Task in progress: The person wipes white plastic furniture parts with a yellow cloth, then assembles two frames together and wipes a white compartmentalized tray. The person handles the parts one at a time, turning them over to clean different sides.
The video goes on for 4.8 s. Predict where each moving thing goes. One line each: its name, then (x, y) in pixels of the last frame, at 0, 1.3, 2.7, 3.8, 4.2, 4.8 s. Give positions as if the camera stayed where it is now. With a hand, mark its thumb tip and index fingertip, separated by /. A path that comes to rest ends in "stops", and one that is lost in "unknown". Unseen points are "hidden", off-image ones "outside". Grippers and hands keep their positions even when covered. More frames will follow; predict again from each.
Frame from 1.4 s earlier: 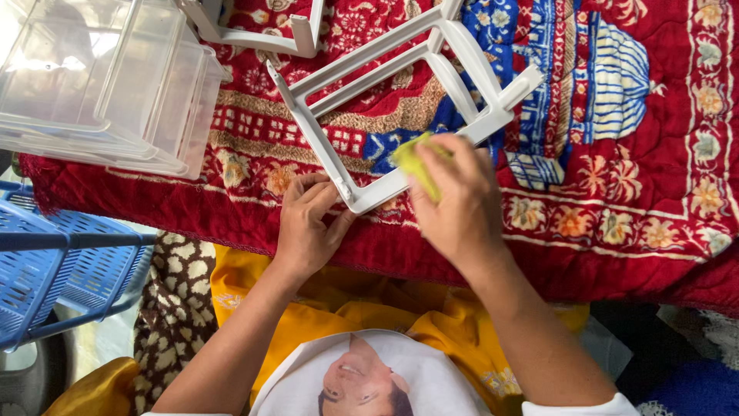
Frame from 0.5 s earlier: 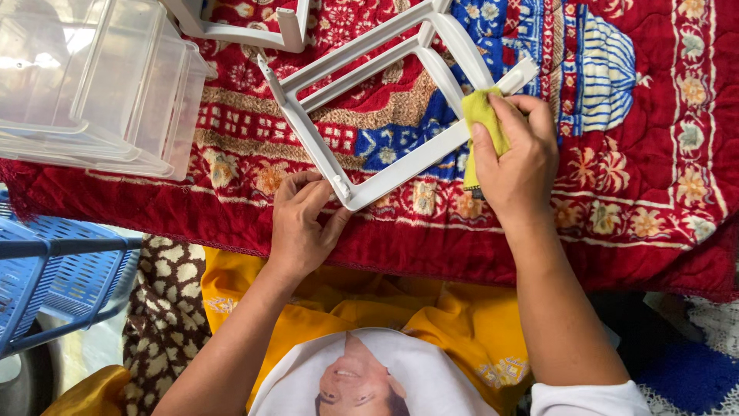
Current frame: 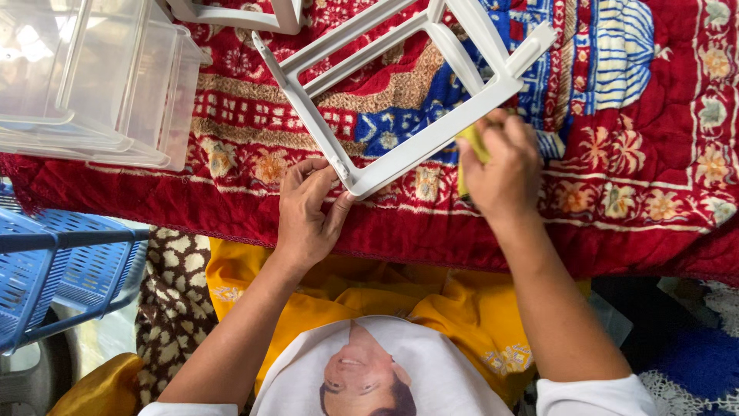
yellow cloth: (469, 153) (500, 189) (443, 180) (593, 115) (512, 141) (507, 140)
two-tier white plastic frame: (393, 87) (450, 79) (452, 73) (441, 89) stops
left hand: (354, 193)/(346, 166) (380, 162)/(386, 132) (424, 184)/(429, 164) (379, 171)/(361, 140) (375, 182)/(371, 141) (370, 183)/(371, 137)
right hand: (465, 137)/(479, 120) (502, 175)/(536, 160) (443, 191)/(449, 175) (603, 88)/(616, 72) (513, 139)/(530, 117) (508, 129)/(517, 110)

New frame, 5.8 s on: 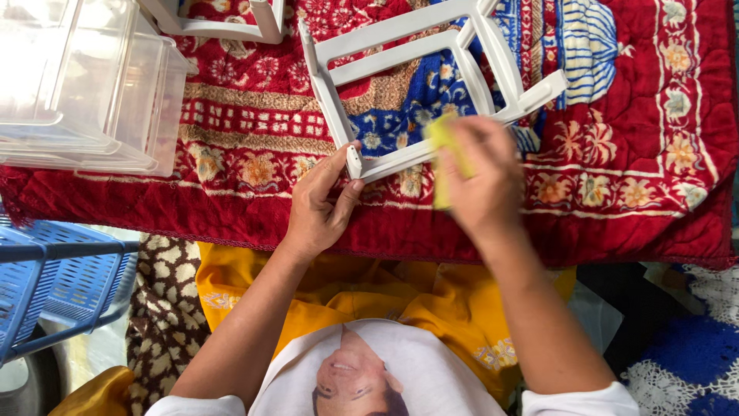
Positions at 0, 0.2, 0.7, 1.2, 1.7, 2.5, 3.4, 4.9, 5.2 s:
yellow cloth: (446, 153) (521, 150) (408, 164) (395, 163) (466, 189) (506, 155) (478, 182) (574, 170) (576, 170)
two-tier white plastic frame: (416, 90) (413, 85) (416, 81) (417, 82) (393, 80) (436, 85) (440, 80) (420, 90) (414, 91)
left hand: (359, 181)/(353, 142) (361, 175)/(352, 141) (367, 177)/(357, 144) (369, 180)/(358, 146) (419, 197)/(404, 155) (402, 176)/(401, 152) (405, 165)/(405, 147) (465, 144)/(441, 130) (445, 193)/(436, 188)
right hand: (445, 151)/(452, 125) (522, 139)/(541, 124) (390, 181)/(398, 186) (390, 189)/(398, 182) (476, 174)/(481, 146) (502, 173)/(522, 141) (474, 200)/(481, 168) (576, 158)/(604, 132) (568, 165)/(616, 131)

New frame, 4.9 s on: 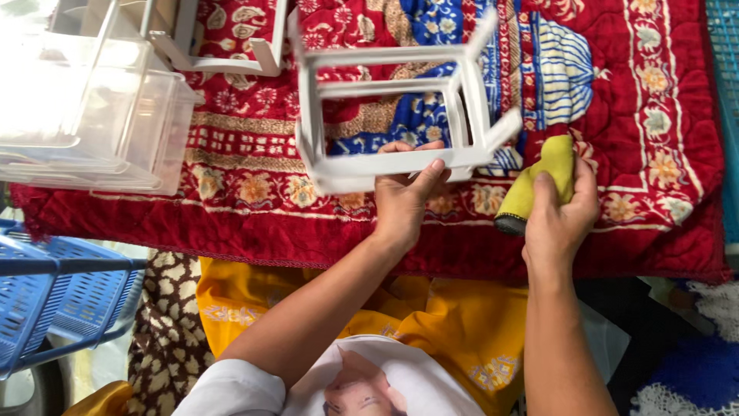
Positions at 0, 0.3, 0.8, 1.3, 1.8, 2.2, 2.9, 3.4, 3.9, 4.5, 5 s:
yellow cloth: (540, 183) (536, 181) (450, 151) (423, 158) (391, 171) (474, 166) (441, 179) (435, 201) (511, 179) (465, 183) (426, 195)
two-tier white plastic frame: (395, 116) (390, 117) (390, 119) (389, 119) (390, 117) (395, 108) (392, 111) (383, 103) (411, 106) (413, 108) (404, 113)
left hand: (438, 163)/(417, 151) (423, 208)/(415, 204) (333, 196)/(321, 143) (326, 197)/(322, 153) (333, 202)/(319, 154) (340, 183)/(325, 140) (343, 190)/(323, 146) (387, 206)/(362, 168) (345, 184)/(329, 136) (373, 209)/(385, 194) (378, 217)/(378, 209)
right hand: (541, 172)/(564, 147) (528, 177)/(567, 145) (437, 165)/(458, 133) (420, 174)/(425, 140) (394, 190)/(398, 153) (468, 174)/(483, 149) (436, 172)/(448, 166) (435, 184)/(436, 163) (517, 171)/(529, 141) (462, 206)/(469, 174) (438, 222)/(431, 182)

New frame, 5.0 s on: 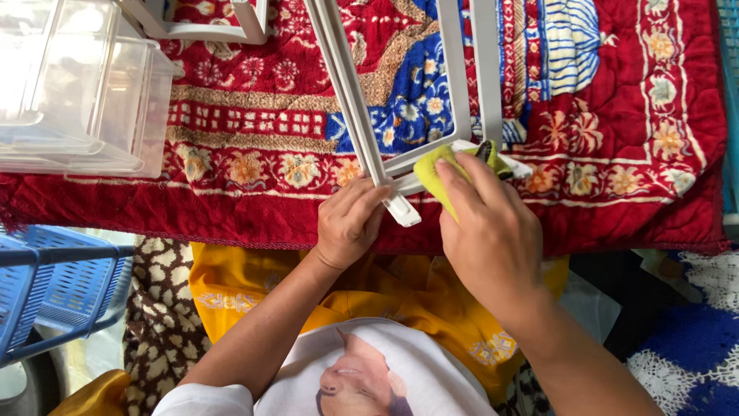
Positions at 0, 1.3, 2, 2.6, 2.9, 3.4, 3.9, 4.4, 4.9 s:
yellow cloth: (442, 173) (435, 152) (476, 213) (478, 72) (421, 158) (560, 76) (545, 117) (569, 93) (534, 98)
two-tier white plastic frame: (416, 83) (416, 64) (412, 56) (388, 82) (391, 83) (403, 40) (426, 78) (400, 95) (365, 71)
left hand: (386, 197)/(388, 189) (390, 165)/(391, 142) (354, 151)/(364, 142) (296, 131)/(301, 108) (300, 136)/(303, 114) (335, 142)/(341, 119) (327, 141)/(329, 120) (283, 93)/(250, 56) (293, 136)/(213, 24)
right hand: (454, 202)/(448, 159) (433, 171)/(439, 158) (474, 209)/(474, 179) (477, 84)/(481, 44) (432, 176)/(409, 154) (554, 75)/(578, 46) (572, 67)/(577, 51) (506, 96)/(512, 59) (525, 121)/(543, 78)

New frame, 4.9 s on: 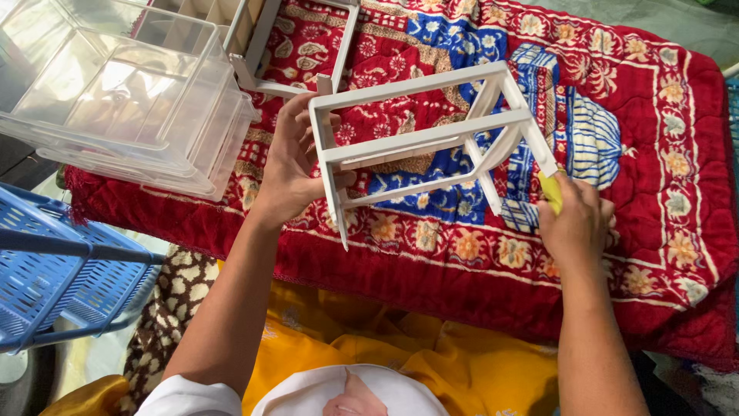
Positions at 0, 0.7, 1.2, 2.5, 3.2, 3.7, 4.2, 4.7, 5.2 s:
yellow cloth: (552, 190) (380, 139) (508, 121) (590, 209) (515, 167) (549, 163) (530, 215) (464, 219) (448, 232)
two-tier white plastic frame: (421, 144) (451, 174) (432, 169) (476, 131) (521, 95) (570, 99) (536, 138) stops
single-tier white plastic frame: (300, 49) (300, 49) (300, 49) (300, 49) (315, 42) (360, 87) (393, 160) (408, 191) (409, 190)
left hand: (353, 184)/(316, 94) (389, 222)/(370, 122) (380, 216)/(354, 123) (409, 81)/(396, 113) (349, 93)/(334, 97) (369, 157)/(359, 158) (373, 246)/(367, 235) (380, 283)/(374, 239) (381, 284)/(368, 232)
right hand: (543, 207)/(561, 175) (390, 138)/(377, 133) (496, 141)/(514, 113) (600, 195)/(614, 182) (521, 149)/(544, 113) (555, 150)/(583, 121) (539, 197)/(548, 178) (468, 232)/(462, 209) (451, 246)/(439, 221)

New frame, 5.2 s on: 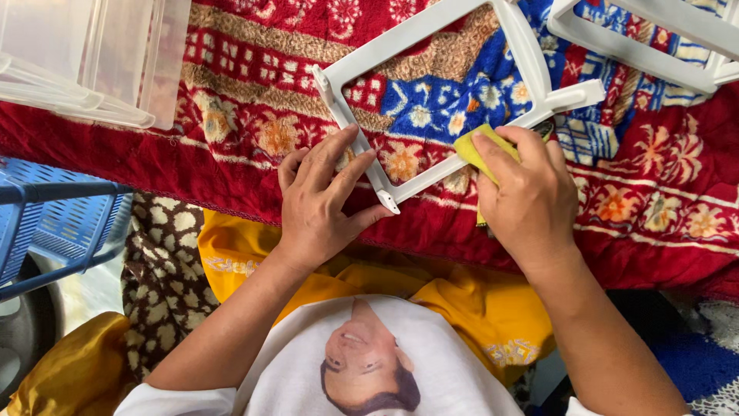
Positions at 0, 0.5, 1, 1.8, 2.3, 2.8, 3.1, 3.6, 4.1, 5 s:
yellow cloth: (479, 153) (528, 113) (498, 137) (346, 133) (362, 139) (556, 168) (547, 181) (533, 189) (522, 159) (412, 177)
single-tier white plastic frame: (433, 95) (431, 92) (438, 92) (435, 88) (438, 85) (376, 57) (390, 57) (423, 63) (417, 65) (452, 93)
left hand: (387, 216)/(371, 154) (384, 211)/(369, 153) (377, 210)/(362, 151) (311, 101)/(310, 55) (325, 105)/(309, 61) (304, 144)/(280, 120) (380, 172)/(357, 167) (332, 70)/(303, 38) (307, 40)/(297, 30) (388, 204)/(388, 161)
right hand: (480, 170)/(468, 137) (525, 130)/(523, 102) (489, 153)/(483, 129) (355, 150)/(344, 134) (361, 151)/(358, 135) (547, 141)/(558, 114) (546, 160)/(561, 132) (535, 170)/(552, 154) (521, 160)/(520, 134) (408, 198)/(406, 179)

